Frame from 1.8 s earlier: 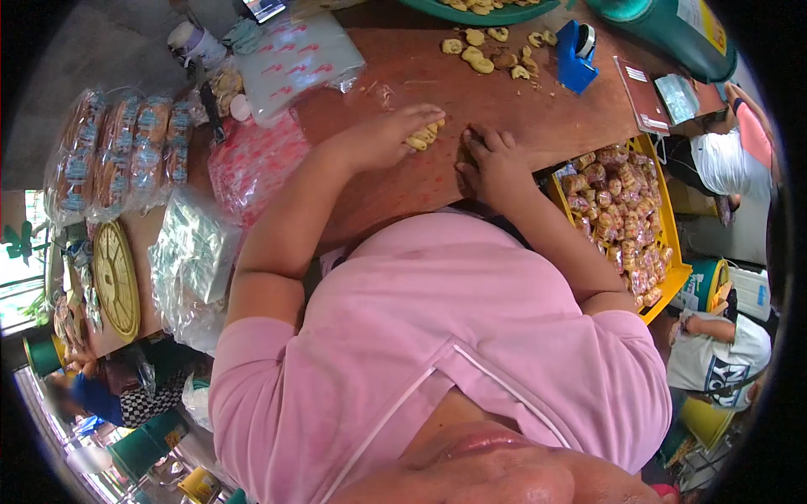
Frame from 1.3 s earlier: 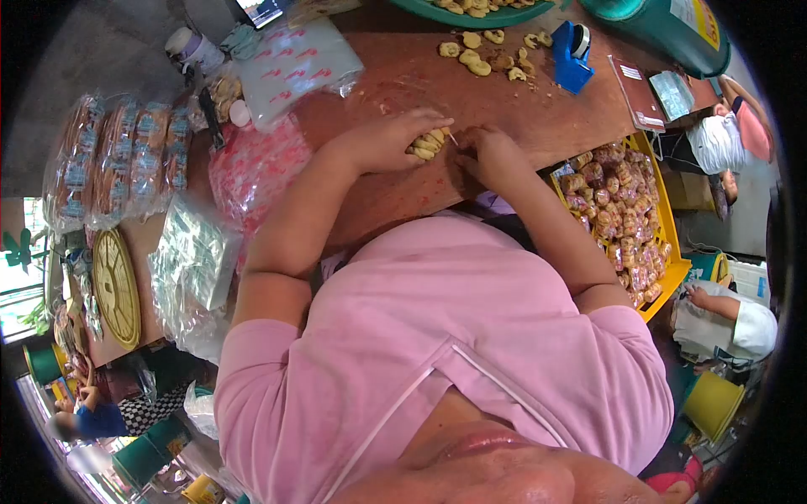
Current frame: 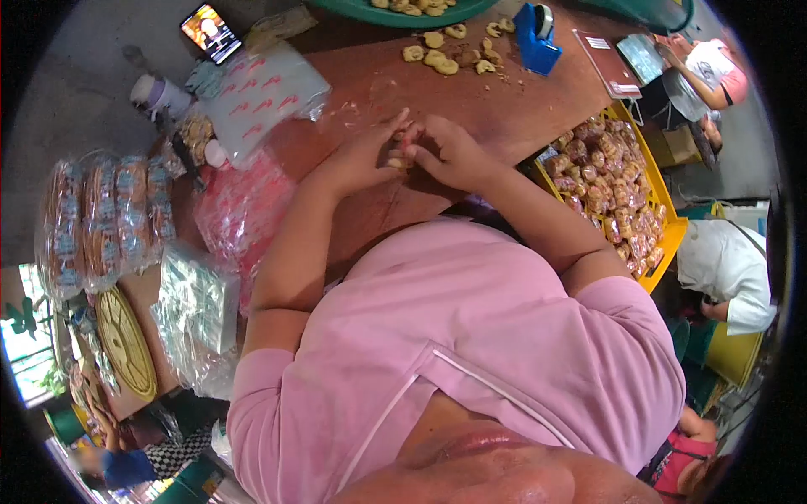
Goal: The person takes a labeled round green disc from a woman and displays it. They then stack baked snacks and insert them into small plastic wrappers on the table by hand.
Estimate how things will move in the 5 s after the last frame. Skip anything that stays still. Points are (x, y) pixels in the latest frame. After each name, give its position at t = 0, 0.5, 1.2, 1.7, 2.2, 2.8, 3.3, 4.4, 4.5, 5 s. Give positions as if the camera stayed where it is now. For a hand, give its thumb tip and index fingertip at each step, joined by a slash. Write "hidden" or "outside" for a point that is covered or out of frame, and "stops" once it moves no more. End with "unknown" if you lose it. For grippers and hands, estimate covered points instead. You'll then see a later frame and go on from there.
small clear plastic wrapper: (368, 101) hidden hidden (380, 132) (363, 130) (363, 135) (374, 131) (418, 132) (425, 130) (458, 130)
left hand: (400, 172)/(407, 112) (396, 169)/(401, 103) (373, 196)/(360, 185) (362, 175)/(359, 169) (363, 148)/(357, 140) (365, 172)/(361, 161) (366, 149)/(363, 136) (402, 173)/(388, 139) (407, 173)/(392, 142) (412, 169)/(401, 148)
right hand: (415, 151)/(410, 138) (403, 171)/(395, 160) (376, 169)/(378, 159) (385, 160)/(382, 151) (379, 167)/(375, 152) (385, 164)/(389, 156) (387, 172)/(381, 159) (412, 180)/(388, 124) (421, 187)/(399, 135) (443, 181)/(440, 173)

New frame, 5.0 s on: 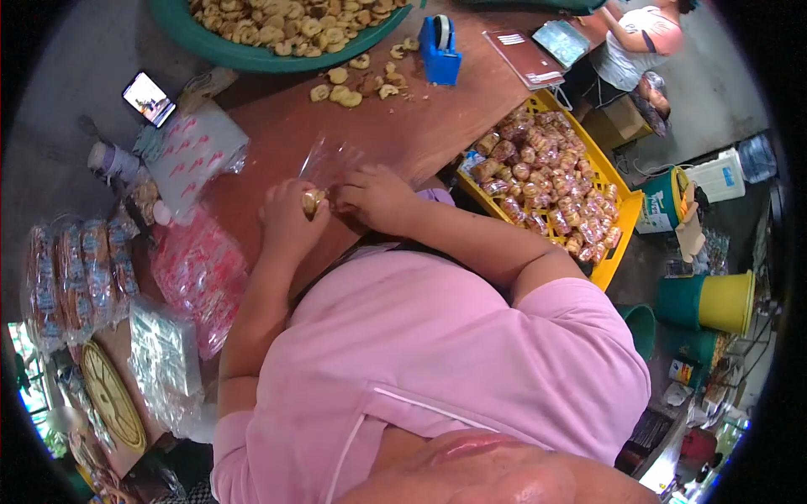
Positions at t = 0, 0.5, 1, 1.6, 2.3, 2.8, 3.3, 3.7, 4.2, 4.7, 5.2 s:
stack of baked cookies: (311, 200) (318, 205) (318, 213) (319, 212) (317, 221) (324, 211) hidden hidden hidden hidden hidden
small clear plastic wrapper: (328, 164) (330, 162) (331, 174) (325, 184) (329, 197) (327, 184) (334, 184) (340, 184) (336, 180) (336, 173) (348, 166)
left hand: (322, 205)/(309, 187) (332, 213)/(314, 194) (329, 215)/(314, 199) (330, 214)/(321, 198) (327, 221)/(323, 209) (333, 212)/(326, 198) (343, 191)/(337, 187) (350, 207)/(338, 197) (338, 209)/(342, 194) (335, 215)/(343, 195) (350, 205)/(360, 175)
right hand: (350, 211)/(346, 204) (336, 210)/(332, 203) (352, 213)/(348, 200) (331, 188)/(327, 182) (340, 198)/(336, 192) (334, 179)/(321, 169) (340, 173)/(327, 162) (339, 174)/(330, 166) (338, 177)/(333, 166) (339, 176)/(332, 165) (381, 111)/(379, 91)

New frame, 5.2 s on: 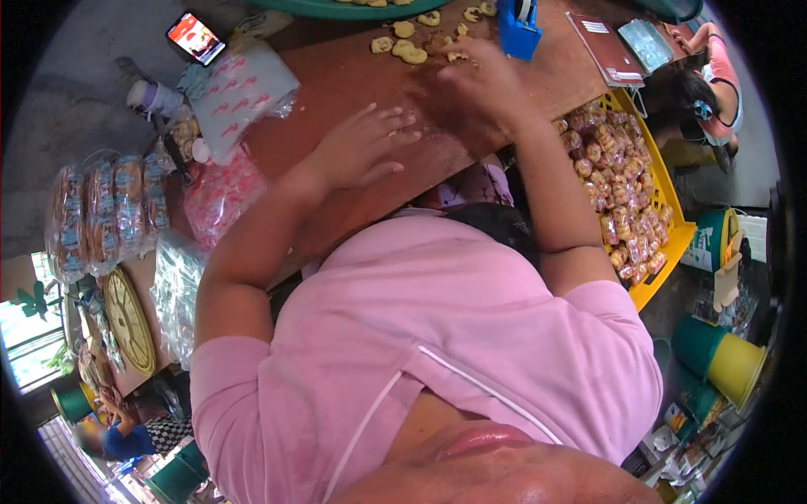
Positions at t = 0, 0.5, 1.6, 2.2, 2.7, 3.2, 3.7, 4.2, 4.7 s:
stack of baked cookies: hidden (417, 121) (401, 126) (395, 160) (403, 173) (460, 159) (578, 163) hidden hidden
small clear plastic wrapper: (403, 126) (417, 121) (401, 134) (397, 164) (405, 175) (461, 163) (578, 163) hidden hidden
round golden cookie: (403, 49) (403, 49) (403, 49) (403, 49) (403, 49) (403, 49) (403, 49) (403, 49) (396, 75)
round golden cookie: (415, 55) (415, 55) (415, 55) (415, 55) (415, 55) (415, 55) (415, 55) (415, 55) (410, 77)
left hand: (399, 169)/(414, 139) (429, 147)/(418, 116) (380, 85)/(409, 104) (341, 109)/(402, 137) (353, 124)/(409, 153) (404, 137)/(444, 130) (326, 142)/(335, 132) (207, 189)/(214, 182) (327, 127)/(332, 126)
right hand: (447, 75)/(446, 53) (522, 10)/(518, 19) (413, 143)/(434, 136) (405, 165)/(414, 163) (416, 152)/(433, 141) (463, 191)/(481, 164) (560, 176)/(568, 150) (415, 109)/(408, 91) (402, 71)/(410, 58)

